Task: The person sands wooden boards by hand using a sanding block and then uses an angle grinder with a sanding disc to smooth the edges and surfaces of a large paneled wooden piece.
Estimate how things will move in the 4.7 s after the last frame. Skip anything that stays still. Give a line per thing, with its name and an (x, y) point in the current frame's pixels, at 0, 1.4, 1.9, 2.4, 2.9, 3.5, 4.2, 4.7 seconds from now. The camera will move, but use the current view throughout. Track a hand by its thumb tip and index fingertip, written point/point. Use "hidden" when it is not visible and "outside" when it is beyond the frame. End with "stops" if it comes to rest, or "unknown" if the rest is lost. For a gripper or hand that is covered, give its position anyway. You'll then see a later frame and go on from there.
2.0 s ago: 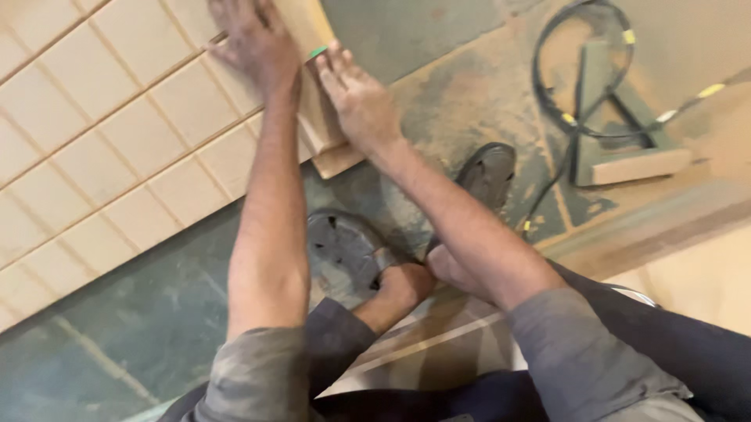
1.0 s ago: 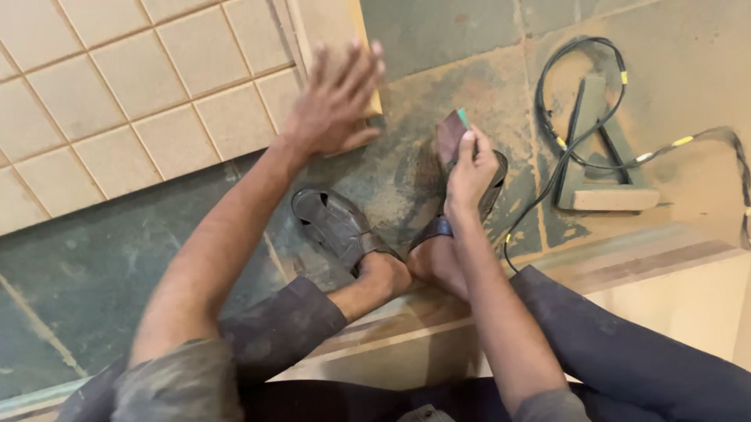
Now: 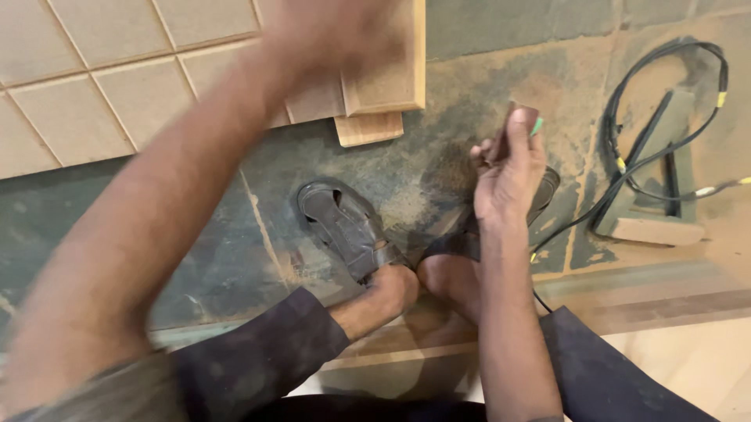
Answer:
sanding block with reddish sandpaper and green core: (520, 125) hidden hidden hidden hidden hidden hidden outside
narrow beveled wooden board: (387, 64) outside outside outside outside outside outside outside
left hand: (405, 124)/(437, 55) outside outside outside outside outside outside outside
right hand: (515, 116)/(513, 116) (418, 50)/outside outside outside outside outside outside outside

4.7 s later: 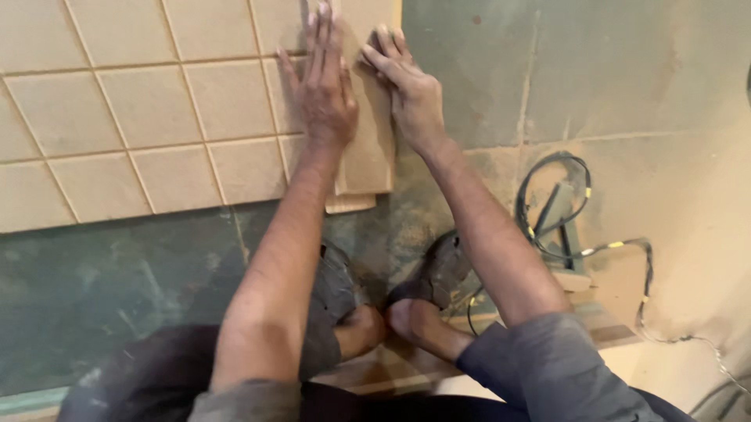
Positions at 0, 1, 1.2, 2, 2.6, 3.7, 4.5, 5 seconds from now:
sanding block with reddish sandpaper and green core: (373, 66) outside outside stops
narrow beveled wooden board: (367, 70) (430, 100) (458, 104) (444, 67) outside outside outside outside
left hand: (338, 59)/(334, 15) (382, 214)/(333, 177) (407, 236)/(379, 206) (461, 189)/(405, 155) outside outside outside outside
right hand: (388, 86)/(369, 61) (445, 183)/(462, 164) (397, 177)/(445, 151) (477, 151)/(458, 153) outside/(711, 354) outside outside outside

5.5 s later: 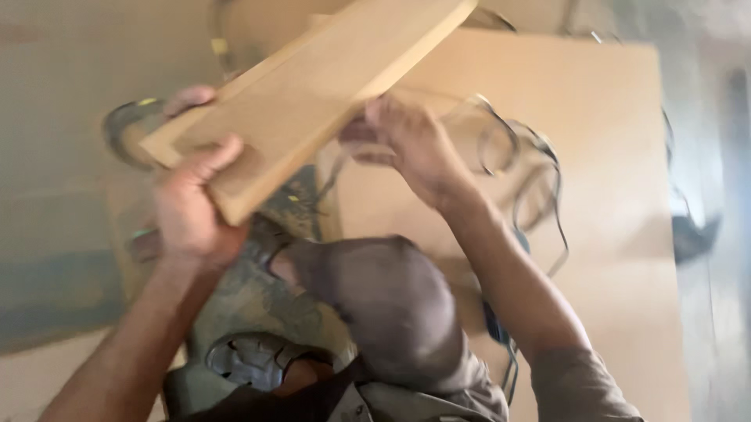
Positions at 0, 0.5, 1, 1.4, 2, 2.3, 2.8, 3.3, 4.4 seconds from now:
narrow beveled wooden board: (311, 94) (347, 141) (354, 141) (346, 151) (346, 153) (348, 151) (358, 138) (363, 150) (365, 139)
blue angle grinder with sanding disc: (502, 299) (462, 318) (504, 311) (469, 301) (464, 272) (437, 253) (462, 234) (398, 224) (369, 222)
left hand: (231, 147)/(210, 96) (266, 115)/(273, 118) (282, 121)/(286, 108) (244, 118)/(268, 137) (239, 135)/(285, 125) (260, 135)/(280, 138) (263, 133)/(280, 125) (291, 146)/(291, 128) (291, 146)/(286, 126)
right hand: (384, 116)/(369, 109) (448, 341)/(468, 327) (493, 342)/(483, 304) (511, 299)/(461, 272) (505, 249)/(454, 243) (451, 228)/(432, 225) (502, 200)/(453, 211) (383, 242)/(408, 186) (370, 241)/(381, 184)

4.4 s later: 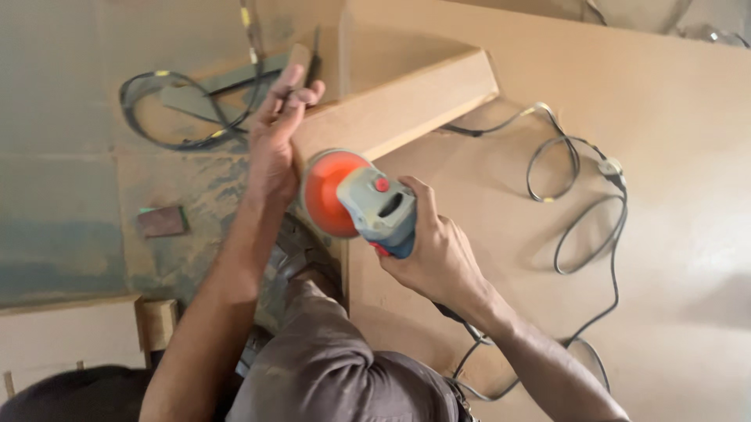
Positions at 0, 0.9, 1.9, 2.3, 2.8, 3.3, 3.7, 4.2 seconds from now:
narrow beveled wooden board: (399, 110) (388, 121) (385, 121) (368, 119) (369, 120) (375, 140) (380, 140) (371, 154)
blue angle grinder with sanding disc: (390, 229) (483, 224) (450, 184) (538, 142) (398, 192) (558, 183) (506, 230) (411, 259)
left hand: (300, 103)/(296, 72) (245, 95)/(266, 76) (237, 91)/(264, 77) (218, 92)/(244, 90) (207, 102)/(229, 102) (225, 116)/(244, 119) (231, 120)/(247, 129) (240, 136)/(252, 139)
right hand: (385, 247)/(411, 178) (456, 222)/(492, 179) (437, 205)/(475, 144) (508, 151)/(552, 113) (399, 213)/(432, 148) (528, 177)/(574, 152) (475, 230)/(519, 184) (390, 283)/(420, 208)

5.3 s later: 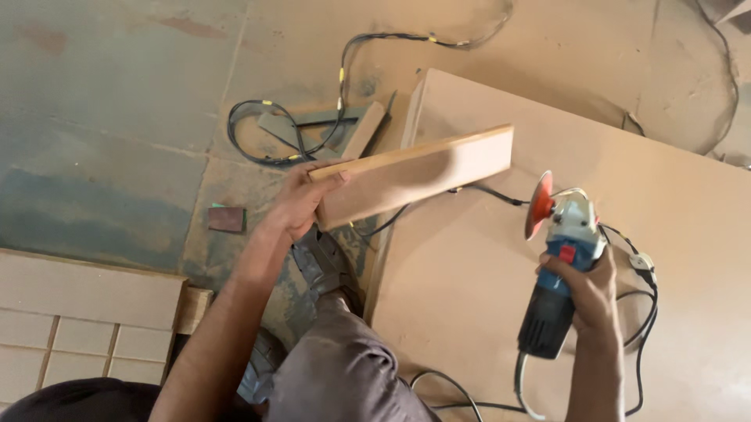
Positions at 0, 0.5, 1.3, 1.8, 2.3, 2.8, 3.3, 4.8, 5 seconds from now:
narrow beveled wooden board: (414, 173) (424, 157) (416, 159) (431, 140) (409, 44) (414, 31) (429, 37) (442, 77) (447, 118)
blue angle grinder with sanding disc: (563, 264) (543, 297) (521, 300) (552, 277) (541, 233) (506, 184) (525, 201) (553, 278) (564, 299)
left hand: (345, 177)/(352, 165) (357, 179)/(363, 143) (351, 190)/(356, 131) (415, 190)/(427, 186) (425, 94)/(430, 86) (433, 87)/(432, 67) (435, 98)/(435, 71) (424, 141)/(427, 130) (451, 165)/(449, 170)
right hand: (545, 260)/(567, 239) (522, 292)/(546, 266) (505, 295)/(526, 272) (591, 259)/(548, 241) (517, 229)/(565, 193) (474, 195)/(531, 143) (494, 204)/(552, 162) (528, 271)/(577, 253) (540, 288)/(589, 277)

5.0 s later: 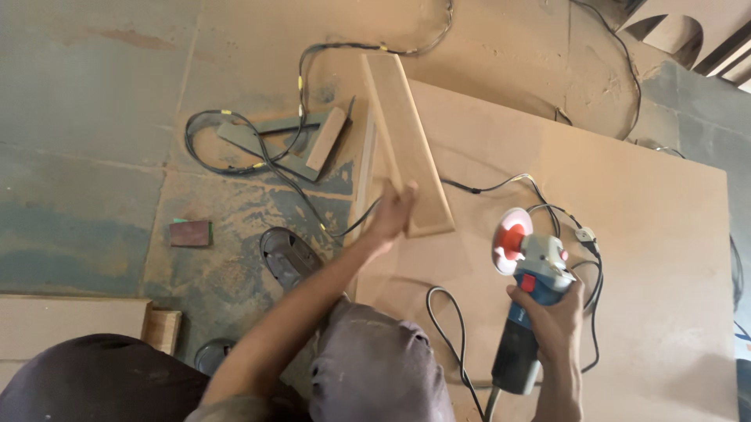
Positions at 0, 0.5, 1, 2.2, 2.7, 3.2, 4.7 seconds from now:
narrow beveled wooden board: (407, 143) (430, 161) (403, 158) (374, 197) (371, 194) (376, 190) (364, 194)
blue angle grinder with sanding disc: (534, 295) (565, 313) (545, 310) (381, 286) (485, 220) (371, 293) (532, 224)
left hand: (417, 184)/(415, 191) (399, 114)/(375, 92) (346, 93)/(332, 92) (298, 202)/(304, 192) (288, 201)/(296, 189) (285, 208)/(293, 196) (268, 214)/(274, 202)
right hand: (511, 288)/(552, 273) (540, 302)/(584, 290) (519, 309)/(564, 289) (367, 304)/(388, 239) (462, 230)/(491, 194) (368, 310)/(384, 245) (508, 225)/(546, 193)

